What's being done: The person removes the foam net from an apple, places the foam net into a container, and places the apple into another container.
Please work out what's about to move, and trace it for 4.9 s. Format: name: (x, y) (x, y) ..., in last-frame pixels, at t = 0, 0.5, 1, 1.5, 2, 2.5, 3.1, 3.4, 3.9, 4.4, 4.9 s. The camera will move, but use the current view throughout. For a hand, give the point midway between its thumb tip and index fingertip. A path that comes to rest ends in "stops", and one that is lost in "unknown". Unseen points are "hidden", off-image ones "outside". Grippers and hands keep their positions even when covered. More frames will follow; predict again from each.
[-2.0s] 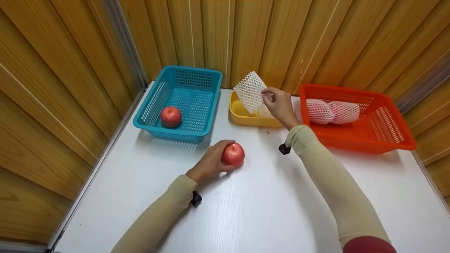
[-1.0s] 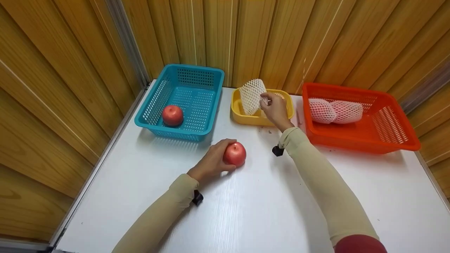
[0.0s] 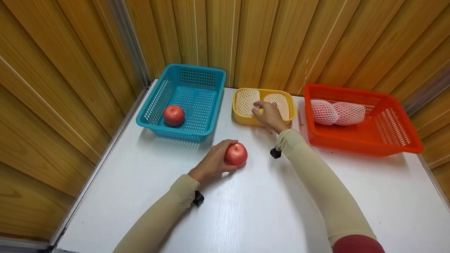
red apple: (236, 155) (236, 154) (236, 155) (237, 154) (238, 153) (240, 147) (226, 127) (215, 116) (202, 107) (197, 107) (195, 109)
left hand: (242, 157) (241, 157) (242, 157) (243, 157) (245, 156) (248, 150) (236, 131) (224, 119) (211, 108) (206, 110) (203, 110)

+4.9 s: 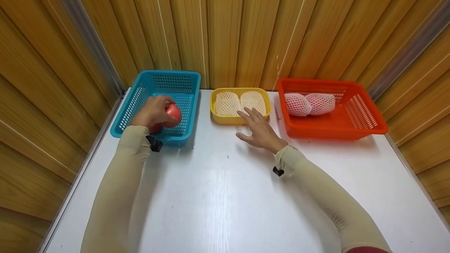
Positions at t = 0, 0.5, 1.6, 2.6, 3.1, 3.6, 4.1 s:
red apple: (171, 115) (170, 116) (173, 118) (176, 127) (176, 129) stops
left hand: (179, 114) (179, 115) (181, 117) (183, 125) (180, 127) stops
right hand: (241, 125) (240, 126) (245, 129) (248, 130) stops

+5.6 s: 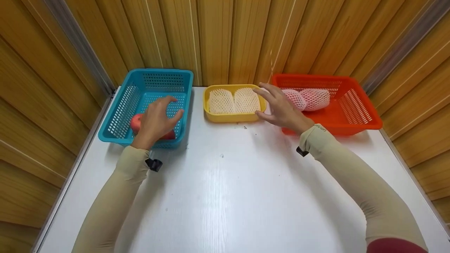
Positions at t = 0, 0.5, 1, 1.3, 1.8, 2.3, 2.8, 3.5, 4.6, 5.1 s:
apple in foam net: (315, 99) (315, 99) (315, 99) (315, 99) (315, 99) (315, 99) (315, 99) (315, 99) (306, 99) (306, 99)
left hand: (184, 109) (198, 108) (227, 105) (245, 105) (266, 107) (283, 113) (289, 116) stops
right hand: (257, 104) (268, 99) (281, 90) (287, 87) (297, 86) (309, 90) (308, 95) (305, 97) (306, 100) (305, 101)

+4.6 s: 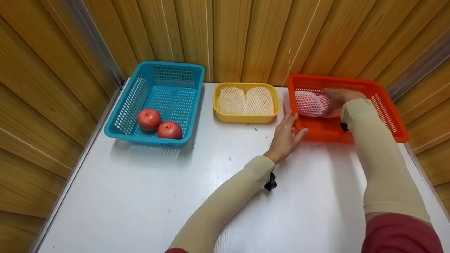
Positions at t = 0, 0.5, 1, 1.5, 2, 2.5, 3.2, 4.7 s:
apple in foam net: (328, 104) (328, 104) (332, 103) (341, 102) (345, 100) (345, 97) (348, 94) (352, 101)
left hand: (307, 124) (307, 124) (307, 124) (307, 123) (307, 124) (307, 123) (307, 123) (283, 123)
right hand: (324, 104) (324, 105) (330, 104) (337, 103) (341, 101) (342, 99) (345, 96) (348, 103)

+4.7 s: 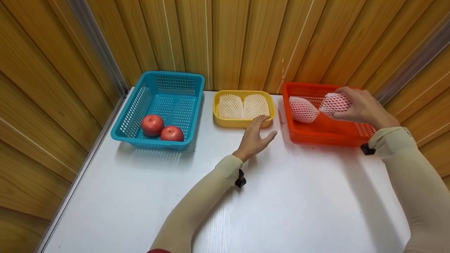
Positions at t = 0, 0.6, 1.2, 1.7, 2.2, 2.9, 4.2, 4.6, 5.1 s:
apple in foam net: (337, 105) (336, 106) (331, 110) (328, 113) (322, 117) (313, 121) (295, 126) (289, 127) (282, 131)
left hand: (278, 126) (265, 125) (250, 126) (241, 126) (236, 127) (232, 129) (228, 129) stops
right hand: (336, 107) (335, 109) (330, 112) (327, 115) (321, 119) (314, 122) (295, 128) (291, 129) (283, 134)

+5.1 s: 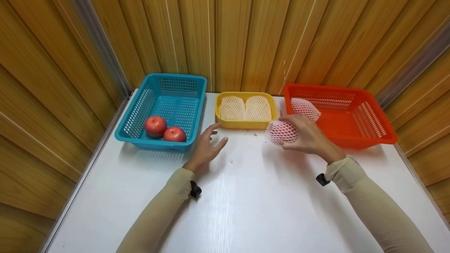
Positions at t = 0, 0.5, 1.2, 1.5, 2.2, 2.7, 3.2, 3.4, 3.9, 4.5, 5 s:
apple in foam net: (283, 132) (273, 137) (259, 145) (253, 148) (249, 149) (250, 148) stops
left hand: (229, 132) (227, 133) (226, 134) (226, 134) (225, 135) (226, 135) (228, 137) (230, 138) (235, 147) (239, 149) (243, 149)
right hand: (284, 135) (274, 140) (258, 147) (253, 150) (250, 150) (250, 149) (251, 148) (253, 148) (256, 148) (265, 150) (273, 152)

